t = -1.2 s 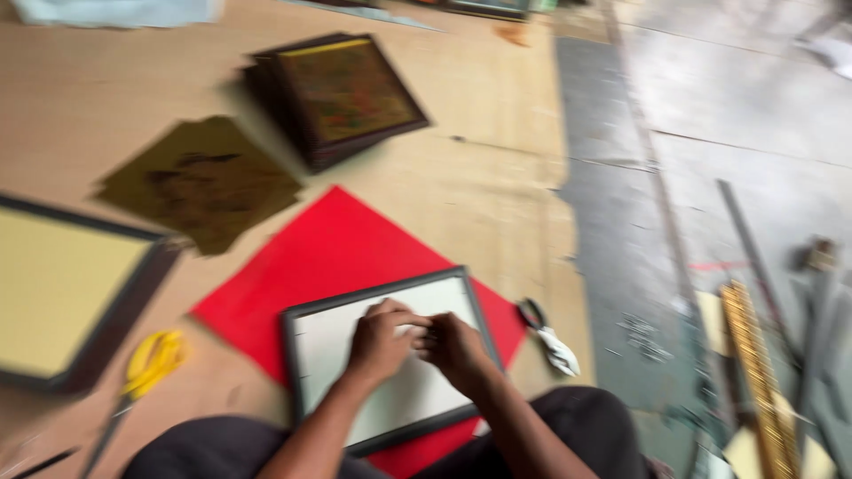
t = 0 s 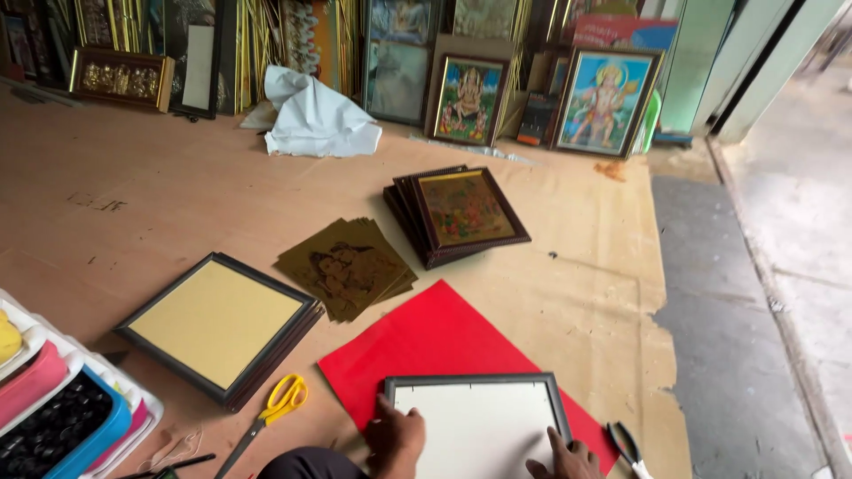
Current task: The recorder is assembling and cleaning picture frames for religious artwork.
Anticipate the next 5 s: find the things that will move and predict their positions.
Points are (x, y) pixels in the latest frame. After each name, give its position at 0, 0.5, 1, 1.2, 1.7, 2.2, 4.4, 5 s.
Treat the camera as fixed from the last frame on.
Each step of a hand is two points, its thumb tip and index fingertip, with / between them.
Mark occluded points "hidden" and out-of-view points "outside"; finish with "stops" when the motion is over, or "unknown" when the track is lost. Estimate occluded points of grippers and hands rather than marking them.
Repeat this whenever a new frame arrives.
brown frame with colorful golden religious picture: (477, 432) (525, 399) (533, 397) (529, 397) (487, 364) (540, 292) (480, 198) (480, 198)
dark gray picture frame with glass: (217, 323) (217, 323) (217, 323) (217, 323) (217, 323) (217, 323) (347, 326) (481, 370)
cream and white backing board: (217, 322) (217, 322) (217, 322) (217, 322) (217, 322) (217, 322) (351, 328) (482, 370)
left hand: (418, 410)/(378, 393) (460, 400)/(465, 379) (483, 400)/(453, 367) (451, 343)/(416, 317) (414, 345)/(420, 354) (437, 324)/(442, 316) (381, 300)/(356, 278) (439, 371)/(423, 367)
right hand: (534, 459)/(559, 424) (573, 442)/(570, 418) (614, 447)/(615, 427) (619, 438)/(609, 420) (627, 433)/(600, 418) (642, 382)/(619, 363) (436, 383)/(421, 357) (523, 455)/(499, 413)

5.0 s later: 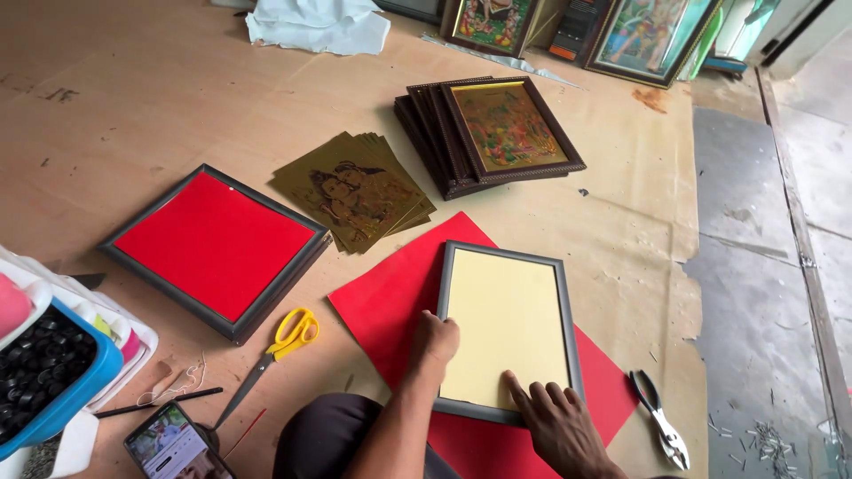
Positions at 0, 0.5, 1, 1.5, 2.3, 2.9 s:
dark gray picture frame with glass: (506, 331) (518, 338) (516, 341) (524, 340) (539, 321) (587, 317)
cream and white backing board: (505, 330) (521, 337) (541, 303) (688, 325) (668, 316) (668, 316)
left hand: (448, 320)/(429, 313) (465, 309)/(472, 327) (473, 309)/(463, 333) (466, 317)/(445, 318) (480, 303)/(466, 306) (484, 300)/(473, 290)
right hand: (533, 412)/(512, 369) (505, 434)/(523, 364) (577, 403)/(571, 374) (687, 382)/(662, 383) (583, 365)/(576, 363) (605, 360)/(611, 349)

